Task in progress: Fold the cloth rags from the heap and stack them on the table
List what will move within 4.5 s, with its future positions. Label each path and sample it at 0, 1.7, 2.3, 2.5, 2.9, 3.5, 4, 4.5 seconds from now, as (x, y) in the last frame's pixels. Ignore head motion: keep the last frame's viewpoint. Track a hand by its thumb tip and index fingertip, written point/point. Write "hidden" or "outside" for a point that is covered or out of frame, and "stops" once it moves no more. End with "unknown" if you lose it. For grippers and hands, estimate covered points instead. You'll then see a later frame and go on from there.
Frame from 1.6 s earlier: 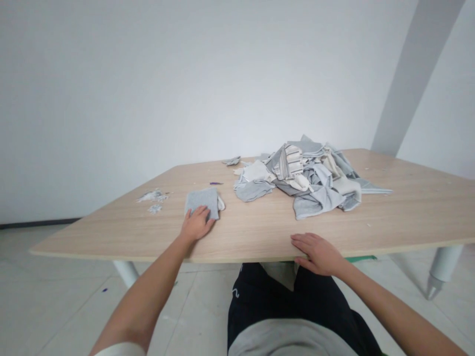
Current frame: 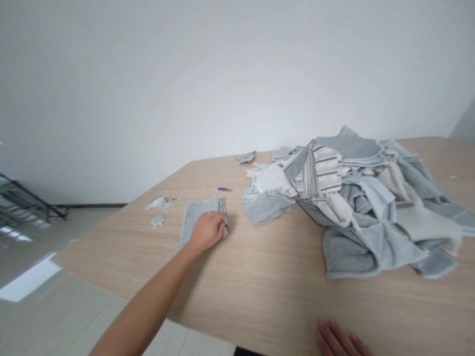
grey cloth rag with white hem: (266, 208) (271, 239) outside outside outside outside outside outside
left hand: (223, 223)/(227, 217) (264, 243)/(262, 239) outside outside outside outside outside outside

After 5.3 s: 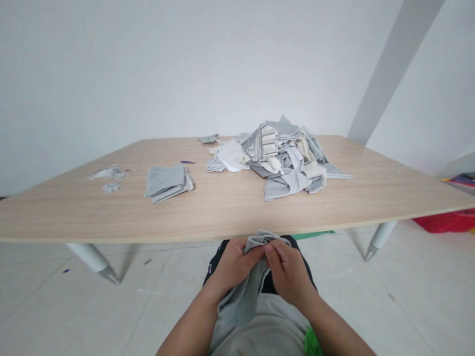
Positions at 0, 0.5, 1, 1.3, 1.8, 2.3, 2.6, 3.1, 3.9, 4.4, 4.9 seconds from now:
grey cloth rag with white hem: (252, 272) (253, 271) (253, 271) (252, 276) (248, 279) (248, 271) (246, 273) (246, 277) (246, 261) (245, 261) (239, 261)
right hand: (268, 249)/(267, 260) (283, 246)/(275, 257) (294, 239)/(288, 254) (291, 237)/(284, 250) (267, 252)/(266, 256) (269, 258)/(270, 264) (268, 257)/(275, 266) (265, 256)/(268, 264) (280, 254)/(286, 268) (278, 253)/(277, 244) (273, 257)/(271, 236)

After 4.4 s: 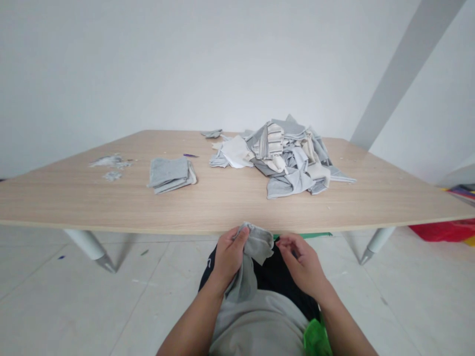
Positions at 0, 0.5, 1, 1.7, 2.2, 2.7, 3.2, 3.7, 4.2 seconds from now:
grey cloth rag with white hem: (249, 256) (244, 255) (252, 267) (262, 265) (266, 244) (254, 251) (254, 248) (247, 254) (268, 228)
left hand: (248, 230)/(251, 240) (241, 229)/(244, 239) (250, 240)/(252, 249) (253, 254)/(254, 251) (238, 230)/(245, 234) (210, 207)/(217, 204) (209, 198)/(218, 194) (233, 206)/(238, 203) (212, 192)/(216, 191)
right hand: (282, 250)/(281, 242) (276, 255)/(275, 233) (267, 261)/(266, 234) (282, 233)/(272, 236) (292, 219)/(279, 211) (283, 227)/(274, 221) (300, 218)/(298, 228) (276, 226)/(275, 234) (301, 191)/(315, 203)

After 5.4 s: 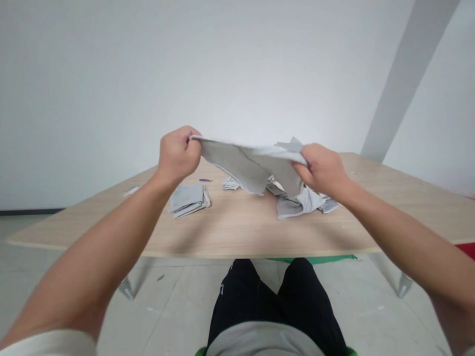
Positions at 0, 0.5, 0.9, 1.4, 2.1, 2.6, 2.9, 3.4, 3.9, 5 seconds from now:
grey cloth rag with white hem: (252, 165) (272, 243) (273, 248) (273, 241) (275, 238) (276, 237) (276, 236) (276, 237) (276, 238) (234, 224)
right hand: (294, 162)/(299, 163) (305, 282)/(303, 280) (306, 287)/(303, 277) (299, 262)/(299, 276) (241, 237)/(244, 226) (242, 239)/(244, 227) (242, 240)/(242, 229) (241, 240)/(241, 230) (243, 239)/(241, 233) (262, 204)/(259, 209)

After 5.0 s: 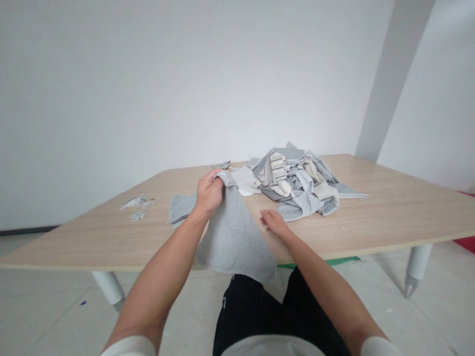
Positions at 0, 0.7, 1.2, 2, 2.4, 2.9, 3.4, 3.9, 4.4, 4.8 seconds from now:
grey cloth rag with white hem: (234, 232) (248, 245) (264, 217) (248, 250) (250, 251) (248, 226) (246, 230) (248, 230) (257, 246) (255, 248)
left hand: (224, 178)/(229, 176) (255, 208)/(256, 208) (223, 219)/(226, 221) (192, 274)/(201, 270) (186, 284)/(196, 278) (209, 206)/(205, 199) (230, 233)/(230, 224) (212, 262)/(212, 272) (224, 260)/(230, 270) (241, 259)/(249, 273)
right hand: (261, 210)/(259, 216) (266, 186)/(259, 190) (291, 158)/(292, 169) (301, 271)/(285, 263) (306, 271)/(293, 267) (282, 207)/(289, 212) (260, 233)/(261, 223) (254, 258)/(261, 236) (261, 274)/(270, 248) (256, 272)/(260, 253)

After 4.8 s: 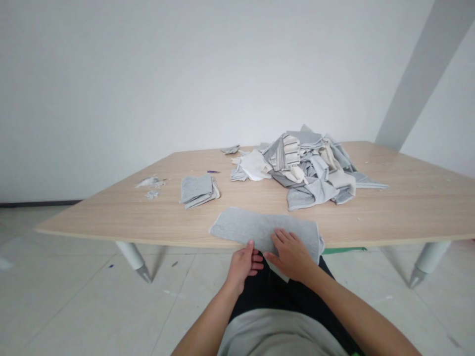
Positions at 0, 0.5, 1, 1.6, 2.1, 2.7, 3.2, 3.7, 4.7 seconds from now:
grey cloth rag with white hem: (266, 231) (262, 238) (260, 264) (262, 290) (267, 285) (269, 281) (273, 282) (270, 285) (250, 209)
left hand: (251, 241)/(258, 255) (261, 249)/(260, 252) (255, 276)/(259, 257) (244, 308)/(259, 283) (251, 284)/(260, 279) (249, 286)/(257, 288) (250, 287)/(257, 291) (246, 271)/(255, 263) (239, 195)/(240, 195)
right hand: (266, 255)/(270, 237) (273, 260)/(278, 242) (286, 258)/(285, 271) (280, 298)/(271, 288) (282, 291)/(274, 277) (291, 284)/(281, 273) (298, 271)/(294, 267) (286, 258)/(282, 257) (261, 196)/(260, 192)

